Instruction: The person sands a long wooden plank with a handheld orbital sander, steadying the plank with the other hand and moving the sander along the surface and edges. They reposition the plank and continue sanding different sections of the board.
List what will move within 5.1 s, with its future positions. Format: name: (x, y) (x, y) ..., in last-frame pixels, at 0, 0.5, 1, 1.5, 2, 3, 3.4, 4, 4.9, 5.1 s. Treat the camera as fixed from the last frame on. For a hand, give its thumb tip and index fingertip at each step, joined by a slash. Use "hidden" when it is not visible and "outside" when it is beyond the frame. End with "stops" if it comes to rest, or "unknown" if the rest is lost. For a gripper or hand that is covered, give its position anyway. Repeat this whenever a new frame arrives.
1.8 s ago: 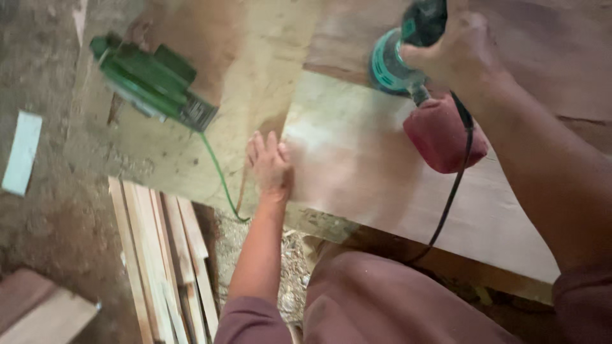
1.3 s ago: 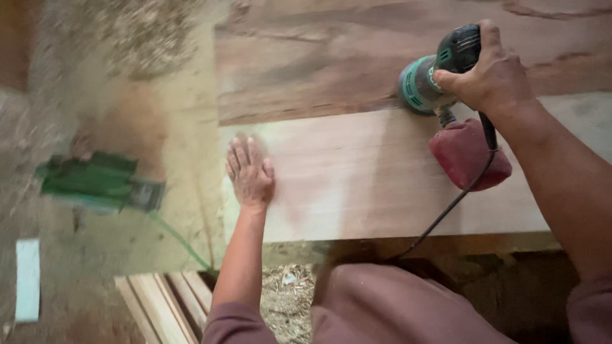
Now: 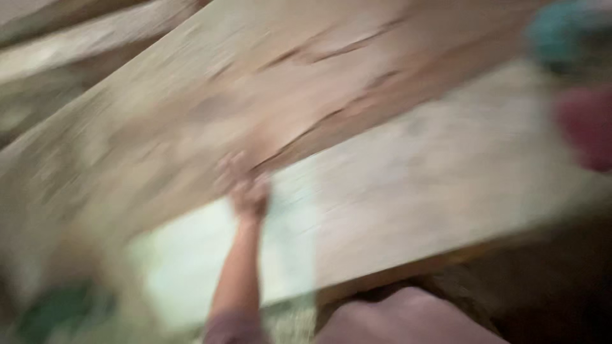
teal and black orbital sander with red dust bag: hidden hidden hidden (238, 157) (201, 185) (186, 203) (230, 181) (295, 154) (186, 197) (166, 206)
left hand: (264, 176)/(239, 154) (276, 170)/(245, 153) (246, 196)/(223, 176) (209, 210)/(186, 192) (180, 215)/(154, 204) (169, 218)/(152, 206) (183, 215)/(167, 198) (249, 194)/(230, 171) (186, 233)/(159, 223) (188, 269)/(165, 263)

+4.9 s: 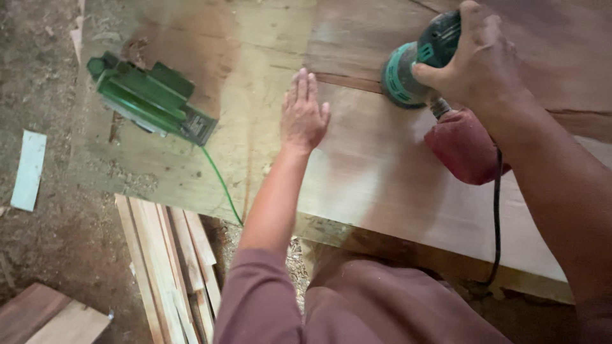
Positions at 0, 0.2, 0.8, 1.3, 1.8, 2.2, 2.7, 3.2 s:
teal and black orbital sander with red dust bag: (425, 71) (400, 62) (333, 56) (374, 58) (487, 79) (561, 115) (569, 105) (473, 69)
left hand: (326, 106)/(308, 74) (300, 142)/(278, 119) (299, 165)/(284, 148) (293, 163)/(281, 148) (306, 152)/(297, 124) (419, 111)/(413, 71) (412, 119)/(414, 83) (325, 112)/(305, 81)
right hand: (419, 73)/(463, 2) (394, 62)/outside (322, 51)/(339, 17) (365, 54)/outside (483, 77)/(545, 17) (569, 111)/outside (579, 97)/outside (471, 66)/(522, 10)

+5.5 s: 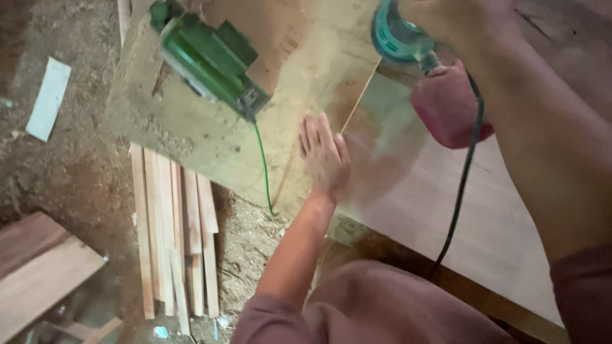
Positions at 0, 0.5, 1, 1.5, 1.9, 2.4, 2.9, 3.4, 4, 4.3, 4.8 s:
teal and black orbital sander with red dust bag: hidden (401, 113) (541, 173) (529, 179) (520, 183) (377, 125) (447, 166) (593, 264) (569, 256) (492, 205) (351, 150)
left hand: (339, 139)/(322, 116) (360, 222)/(338, 193) (329, 282)/(320, 274) (342, 267)/(322, 270) (317, 250)/(301, 252) (299, 246)/(295, 241) (312, 252)/(299, 246) (377, 275)/(371, 268) (350, 201)/(354, 170) (318, 203)/(308, 171) (300, 238)/(293, 211)

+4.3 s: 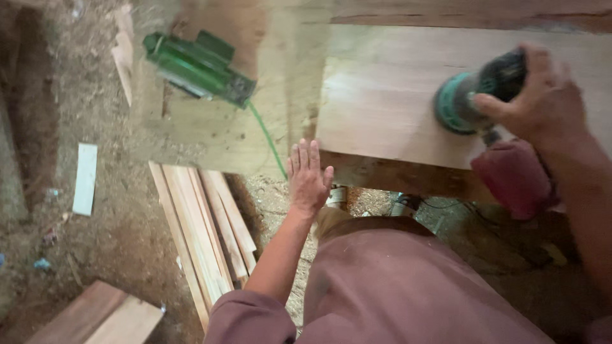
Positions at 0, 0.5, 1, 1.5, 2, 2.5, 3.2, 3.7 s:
teal and black orbital sander with red dust bag: (482, 101) (336, 95) (384, 117) (313, 141) (393, 150) (611, 192) (497, 145) (333, 138)
left hand: (330, 167)/(312, 142) (324, 203)/(311, 182) (335, 207)/(322, 187) (313, 208)/(303, 189) (313, 178)/(307, 156) (367, 178)/(358, 143) (308, 191)/(288, 167) (312, 207)/(294, 186)
right hand: (482, 103)/(529, 51) (330, 108)/(344, 48) (378, 137)/(392, 78) (311, 166)/(313, 111) (381, 176)/(408, 119) (593, 193)/outside (497, 156)/(539, 113) (337, 165)/(344, 103)

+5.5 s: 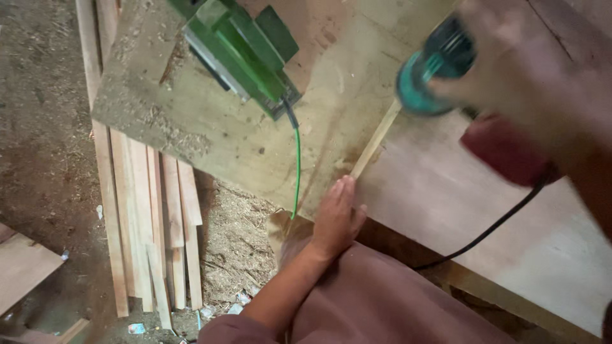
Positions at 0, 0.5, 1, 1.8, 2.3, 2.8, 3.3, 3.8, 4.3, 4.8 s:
teal and black orbital sander with red dust bag: (442, 75) (448, 71) (454, 68) (406, 251) (467, 173) (397, 135) (454, 40) outside outside (484, 286)
left hand: (362, 208)/(350, 178) (363, 209)/(358, 180) (339, 234)/(341, 219) (286, 234)/(280, 221) (355, 192)/(345, 165) (343, 198)/(335, 193) (342, 207)/(334, 203) (341, 211)/(334, 208) (338, 198)/(335, 183) (383, 308)/(389, 293)

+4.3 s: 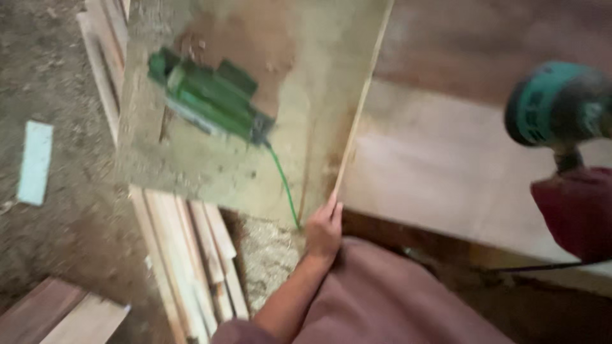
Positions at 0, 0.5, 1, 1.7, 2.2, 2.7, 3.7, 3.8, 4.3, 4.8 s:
teal and black orbital sander with red dust bag: (572, 113) (498, 261) (410, 256) (362, 226) (380, 235) (407, 233) (539, 266) (568, 273) outside outside
left hand: (340, 205)/(335, 192) (406, 304)/(410, 288) (297, 217)/(307, 213) (280, 253)/(290, 252) (282, 249)/(292, 247) (282, 248)/(293, 245) (394, 204)/(407, 168) (398, 197)/(406, 157) (372, 188)/(381, 153) (472, 220)/(490, 183)
right hand: (478, 149)/(529, 92) (486, 277)/(550, 263) (390, 273)/(449, 270) (335, 237)/(392, 232) (355, 243)/(410, 246) (388, 242)/(438, 247) (506, 270)/(579, 284) (537, 276)/(610, 292) outside outside

